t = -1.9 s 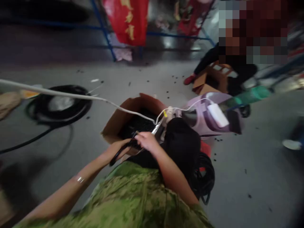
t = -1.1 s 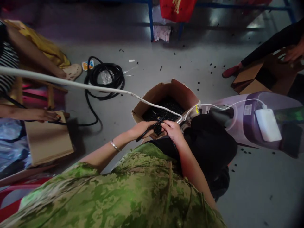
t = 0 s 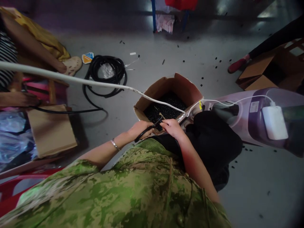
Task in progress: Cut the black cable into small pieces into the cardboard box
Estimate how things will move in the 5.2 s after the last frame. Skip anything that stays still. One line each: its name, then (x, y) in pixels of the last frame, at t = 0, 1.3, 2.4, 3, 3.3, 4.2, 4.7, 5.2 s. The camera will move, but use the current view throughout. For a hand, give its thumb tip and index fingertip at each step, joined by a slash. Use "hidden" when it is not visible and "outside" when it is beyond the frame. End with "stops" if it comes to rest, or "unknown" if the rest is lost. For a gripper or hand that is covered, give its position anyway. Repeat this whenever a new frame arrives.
black-handled scissors: (150, 129) (152, 126) (156, 127) (153, 126) (154, 127) (156, 126) (152, 125) (154, 125)
black cable: (162, 123) (163, 122) (165, 122) (164, 122) (164, 123) (166, 120) (166, 121) (172, 130)
left hand: (154, 129)/(152, 133) (152, 128)/(154, 129) (158, 128)/(157, 129) (154, 126)/(155, 127) (154, 127)/(154, 127) (159, 127)/(158, 128) (157, 128)/(158, 129) (159, 127)/(161, 127)
right hand: (160, 124)/(164, 130) (159, 122)/(159, 127) (162, 121)/(163, 126) (159, 123)/(159, 127) (160, 123)/(161, 127) (162, 122)/(163, 125) stops

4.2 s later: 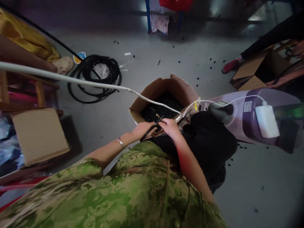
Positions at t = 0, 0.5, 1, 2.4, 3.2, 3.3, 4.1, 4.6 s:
black-handled scissors: (152, 127) (149, 127) (150, 127) (148, 129) (150, 127) (150, 127) (147, 129) (147, 130)
black cable: (163, 122) (163, 123) (168, 132) (158, 126) (169, 138) (168, 137) (161, 126) (160, 126)
left hand: (156, 129)/(154, 129) (154, 130)/(154, 131) (155, 129)/(158, 128) (150, 131)/(149, 134) (155, 130)/(154, 132) (155, 130)/(155, 132) (150, 132)/(151, 133) (150, 131)/(148, 133)

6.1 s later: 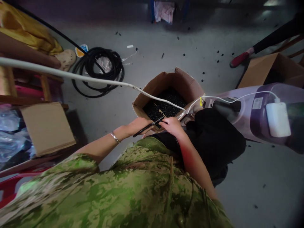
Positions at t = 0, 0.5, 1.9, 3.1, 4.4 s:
left hand: (153, 127)/(150, 128) (157, 127)/(155, 130) (153, 127)/(150, 127) (150, 126)/(148, 127) (155, 129)/(159, 129)

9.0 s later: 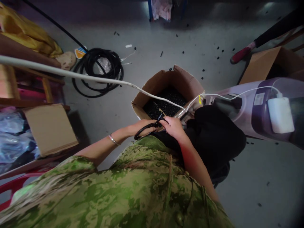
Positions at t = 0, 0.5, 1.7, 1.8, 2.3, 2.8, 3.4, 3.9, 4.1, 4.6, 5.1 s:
black-handled scissors: (152, 125) (152, 126) (151, 127) (151, 127) (150, 129) (149, 124) (149, 119) (151, 122) (151, 122) (150, 119) (152, 124)
black cable: (165, 120) (165, 121) (164, 122) (163, 122) (164, 121) (163, 123) (163, 123) (163, 123) (164, 125) (171, 113) (167, 115)
left hand: (157, 129)/(158, 130) (156, 128)/(156, 130) (153, 129)/(154, 130) (154, 129)/(154, 130) (154, 129)/(152, 130) (153, 125)/(150, 127) (158, 119)/(152, 125) (160, 120)/(156, 125) (159, 121)/(157, 124) (159, 121)/(161, 120) (156, 127)/(160, 126)
right hand: (160, 120)/(162, 124) (159, 121)/(161, 125) (158, 122)/(161, 125) (158, 121)/(161, 125) (159, 121)/(162, 125) (157, 123)/(160, 127) (159, 125)/(157, 116) (158, 125)/(159, 121) (160, 128)/(162, 129) (170, 115)/(168, 117) (166, 116)/(165, 117)

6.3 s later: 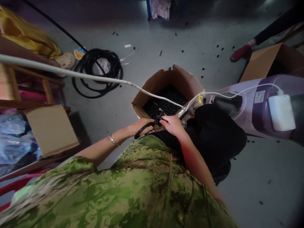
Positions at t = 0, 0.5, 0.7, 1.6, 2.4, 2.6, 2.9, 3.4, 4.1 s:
black cable: (164, 120) (163, 122) (163, 122) (163, 123) (163, 123) (164, 124) (167, 114) (167, 116) (166, 119)
left hand: (152, 128)/(156, 129) (153, 128)/(154, 130) (154, 128)/(153, 131) (156, 123)/(153, 126) (155, 121)/(156, 120) (155, 123)/(157, 121) (157, 128)/(161, 126) (157, 127)/(161, 126) (155, 127)/(157, 129)
right hand: (160, 120)/(160, 123) (159, 122)/(159, 126) (159, 122)/(159, 125) (158, 122)/(158, 124) (159, 122)/(162, 128) (161, 120)/(164, 126) (166, 115)/(168, 122) (163, 116)/(166, 123) (161, 118)/(165, 126)

